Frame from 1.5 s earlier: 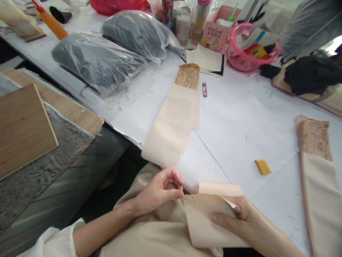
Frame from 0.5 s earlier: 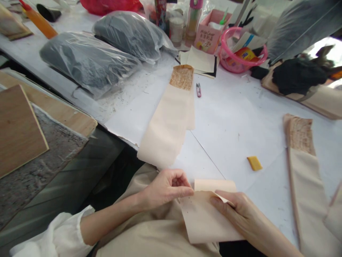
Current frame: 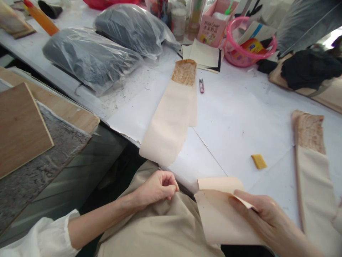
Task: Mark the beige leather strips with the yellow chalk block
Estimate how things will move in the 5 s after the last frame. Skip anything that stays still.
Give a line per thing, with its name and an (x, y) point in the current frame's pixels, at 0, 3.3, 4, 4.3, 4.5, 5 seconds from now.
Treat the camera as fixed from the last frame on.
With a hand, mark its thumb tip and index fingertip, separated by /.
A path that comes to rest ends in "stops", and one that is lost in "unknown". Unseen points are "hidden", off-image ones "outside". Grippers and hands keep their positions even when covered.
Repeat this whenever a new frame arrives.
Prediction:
beige leather strip: (222, 213) (240, 191) (203, 210) (200, 211) (200, 214) (201, 217)
right hand: (224, 203)/(233, 218) (210, 206)/(215, 212) (202, 214)/(199, 215) (200, 218)/(194, 218) (198, 220)/(203, 228) (199, 226)/(197, 228)

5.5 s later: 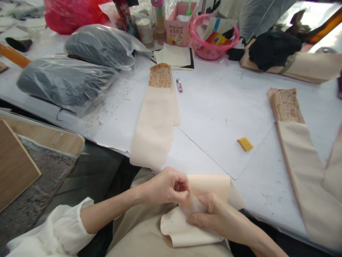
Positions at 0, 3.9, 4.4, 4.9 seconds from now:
beige leather strip: (192, 211) (236, 133) stops
clear plastic jar: (145, 33) hidden (214, 90) (222, 105)
round translucent jar lid: (144, 22) hidden (220, 79) (226, 98)

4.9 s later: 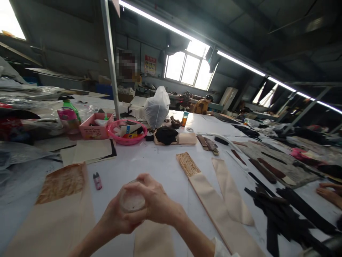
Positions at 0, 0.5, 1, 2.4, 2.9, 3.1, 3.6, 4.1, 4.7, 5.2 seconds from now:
beige leather strip: (154, 241) (154, 241) (154, 241) (154, 241) (154, 241) (154, 241) (151, 191) (158, 201) outside outside
clear plastic jar: (133, 205) (136, 203) (141, 182) (130, 156) stops
round translucent jar lid: (133, 198) (142, 192) (166, 151) hidden hidden (168, 161) stops
left hand: (137, 216)/(139, 190) (142, 215)/(146, 181) (144, 193)/(147, 172) (134, 147)/(131, 145) (132, 150)/(131, 148) (136, 147)/(133, 145) (132, 145)/(129, 143) (140, 150)/(135, 156) (105, 221)/(96, 246) outside
right hand: (120, 225)/(123, 187) (134, 212)/(137, 173) (161, 162)/(159, 141) unknown

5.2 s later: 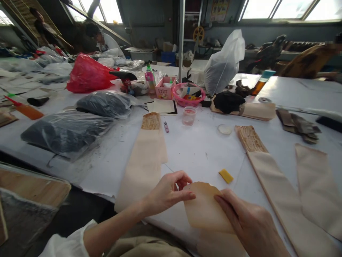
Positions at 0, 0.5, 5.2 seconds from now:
beige leather strip: (207, 213) (204, 256) hidden
left hand: (196, 194)/(191, 186) (184, 237)/(180, 241) (164, 246)/(168, 241)
right hand: (219, 200)/(221, 206) (213, 242)/(218, 256) unknown

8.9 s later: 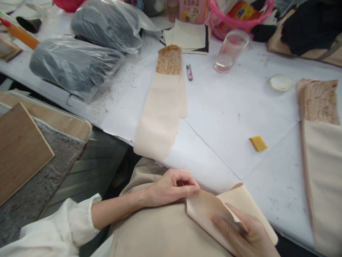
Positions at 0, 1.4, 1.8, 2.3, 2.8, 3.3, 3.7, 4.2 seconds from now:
beige leather strip: (219, 213) (220, 220) (221, 222) (219, 222) (218, 221) (219, 219) (217, 219) (215, 221)
left hand: (199, 189)/(198, 193) (204, 195)/(197, 202) (196, 186)/(188, 190) (204, 207)/(193, 208) (206, 216)/(196, 199) (199, 198)/(195, 186) (194, 192)/(185, 199) (199, 195)/(191, 199)

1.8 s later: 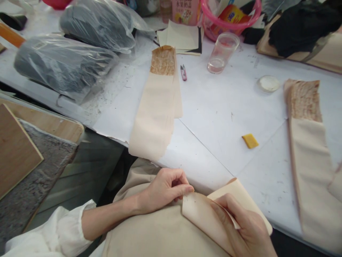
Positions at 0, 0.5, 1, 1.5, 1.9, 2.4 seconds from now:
left hand: (191, 184)/(183, 188) (199, 204)/(189, 206) (200, 212)/(191, 197) (194, 196)/(190, 185) (189, 190)/(181, 198) (194, 193)/(186, 197)
right hand: (217, 207)/(214, 215) (217, 211)/(209, 212) (213, 208)/(206, 210) (219, 206)/(211, 210) (215, 209)/(210, 215) (214, 212)/(208, 215)

